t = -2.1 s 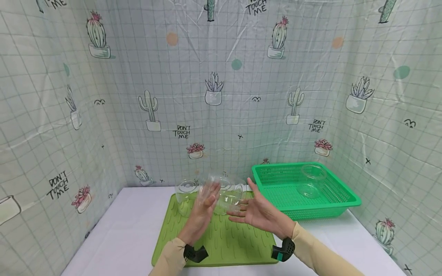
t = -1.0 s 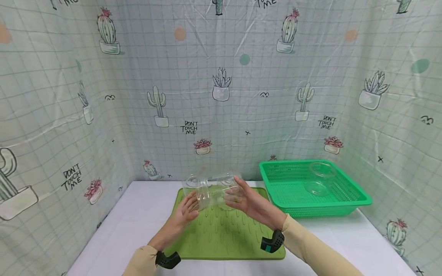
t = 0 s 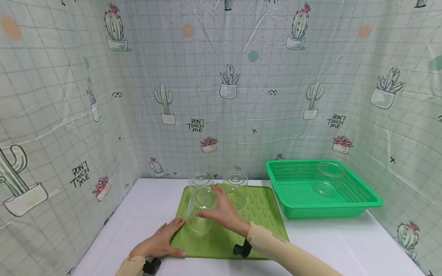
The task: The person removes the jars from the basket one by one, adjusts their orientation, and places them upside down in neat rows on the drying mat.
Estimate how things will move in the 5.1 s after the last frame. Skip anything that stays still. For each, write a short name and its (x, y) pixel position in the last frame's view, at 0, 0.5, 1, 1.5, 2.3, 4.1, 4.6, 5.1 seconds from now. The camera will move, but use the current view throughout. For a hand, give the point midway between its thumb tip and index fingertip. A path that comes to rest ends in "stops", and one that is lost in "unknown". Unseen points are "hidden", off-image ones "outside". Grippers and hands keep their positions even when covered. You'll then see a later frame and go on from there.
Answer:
right hand: (206, 196) (202, 202) (205, 202) (234, 192) (320, 152) unknown

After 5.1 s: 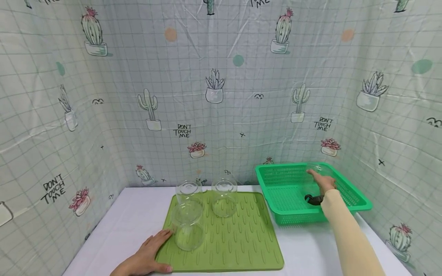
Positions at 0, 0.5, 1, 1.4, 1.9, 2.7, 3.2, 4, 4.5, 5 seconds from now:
clear plastic jar: (316, 180) (312, 176) (307, 169) (297, 164) (281, 172) (255, 203) (241, 205) (238, 205) (233, 211) (233, 210)
left hand: (175, 245) (175, 246) (175, 246) (175, 245) (175, 246) (166, 251) (207, 211) (234, 204) (228, 201) (225, 200)
right hand: (322, 173) (311, 168) (306, 160) (297, 158) (281, 168) (256, 199) (243, 198) (236, 201) (238, 185) (258, 190)

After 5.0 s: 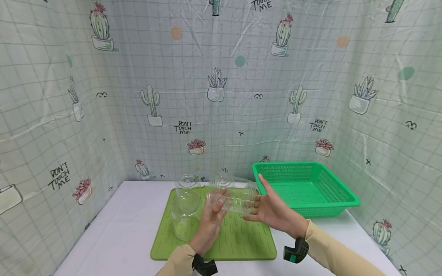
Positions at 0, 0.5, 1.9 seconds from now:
left hand: (224, 192) (222, 194) (176, 242)
right hand: (256, 184) (244, 192) (236, 190)

